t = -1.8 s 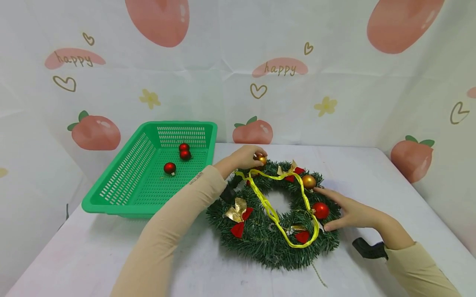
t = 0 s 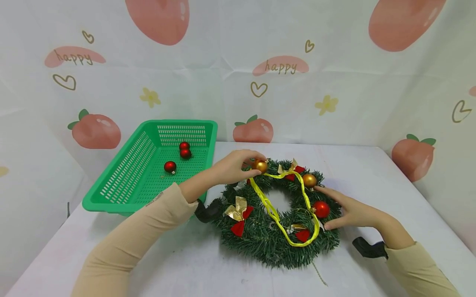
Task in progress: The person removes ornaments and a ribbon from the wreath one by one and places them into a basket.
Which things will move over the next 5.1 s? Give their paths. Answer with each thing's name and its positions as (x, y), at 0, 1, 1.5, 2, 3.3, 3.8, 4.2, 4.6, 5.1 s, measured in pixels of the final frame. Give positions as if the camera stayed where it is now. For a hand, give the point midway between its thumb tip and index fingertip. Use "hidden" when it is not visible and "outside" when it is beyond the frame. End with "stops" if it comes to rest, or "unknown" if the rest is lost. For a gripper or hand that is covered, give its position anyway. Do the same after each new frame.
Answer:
gold ball ornament: (261, 167) (241, 159) (235, 154) (227, 149) (193, 140) (186, 141) (186, 145) (185, 147) (190, 163)
left hand: (262, 168) (242, 160) (235, 156) (227, 150) (192, 139) (185, 140) (185, 144) stops

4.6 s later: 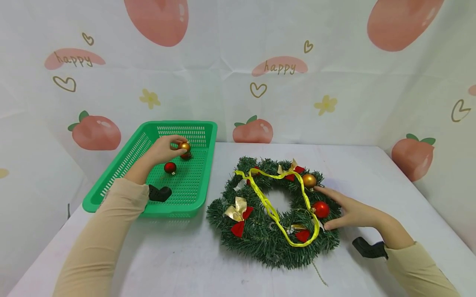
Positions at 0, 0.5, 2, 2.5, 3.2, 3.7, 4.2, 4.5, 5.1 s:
gold ball ornament: (184, 148) (190, 164) stops
red ball ornament: (321, 210) (321, 210) (321, 210) (321, 210) (321, 210) (322, 210) (322, 210) (321, 211) (315, 201)
left hand: (183, 146) (184, 145) (278, 190) (306, 208) (325, 212) (322, 213) (318, 208) (317, 207) (309, 197)

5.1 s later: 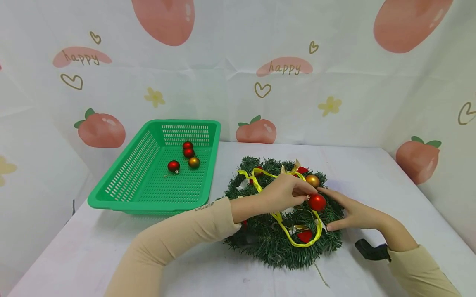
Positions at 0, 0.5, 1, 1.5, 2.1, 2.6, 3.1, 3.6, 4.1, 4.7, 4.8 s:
red ball ornament: (318, 202) (309, 199) (297, 195) (289, 193) (278, 187) (266, 180) (255, 173) (243, 165) (229, 155) (214, 146) (213, 143)
left hand: (312, 198) (302, 195) (289, 192) (281, 191) (268, 185) (256, 179) (245, 171) (231, 165) (217, 155) (204, 145) (202, 144)

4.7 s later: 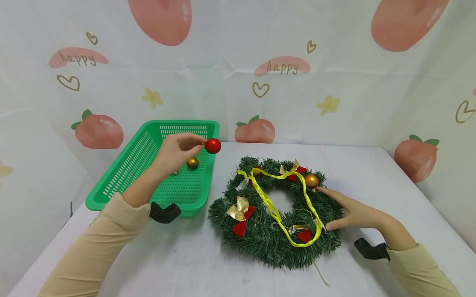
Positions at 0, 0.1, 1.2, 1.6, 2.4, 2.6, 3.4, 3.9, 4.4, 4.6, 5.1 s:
red ball ornament: (213, 146) (211, 144) (203, 137) (201, 136) (199, 143) (199, 144) (195, 157) stops
left hand: (202, 146) (200, 144) (193, 136) (191, 134) (192, 136) (192, 137) (201, 137) (223, 145) (255, 159) (274, 165) (306, 170)

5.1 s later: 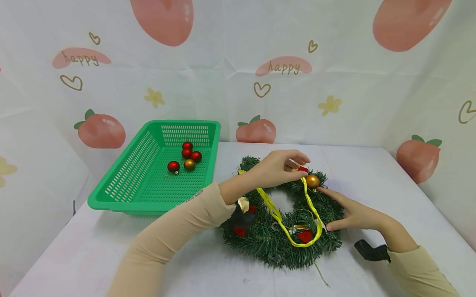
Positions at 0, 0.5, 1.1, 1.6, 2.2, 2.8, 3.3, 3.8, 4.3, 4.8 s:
gold ball ornament: (312, 181) (312, 181) (313, 181) (311, 181) (311, 176) (309, 175) (293, 178) (278, 179) (263, 177) (252, 175)
left hand: (307, 170) (323, 170) (317, 181) (314, 182) (313, 177) (310, 177) (294, 180) (278, 180) (262, 180) (250, 175)

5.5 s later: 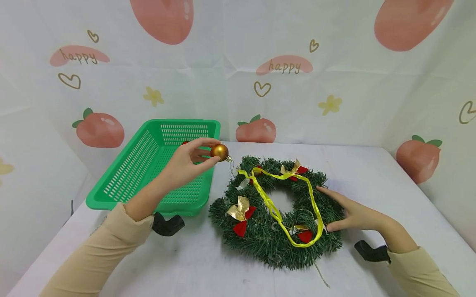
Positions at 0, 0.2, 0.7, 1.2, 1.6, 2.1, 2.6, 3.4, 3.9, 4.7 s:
gold ball ornament: (219, 153) (212, 147) (199, 137) (193, 134) (185, 134) (178, 137) (177, 139) (177, 140) (171, 163) hidden
left hand: (217, 153) (209, 146) (195, 135) (189, 132) (182, 133) (174, 134) (174, 136) (174, 138) (173, 138) (217, 147)

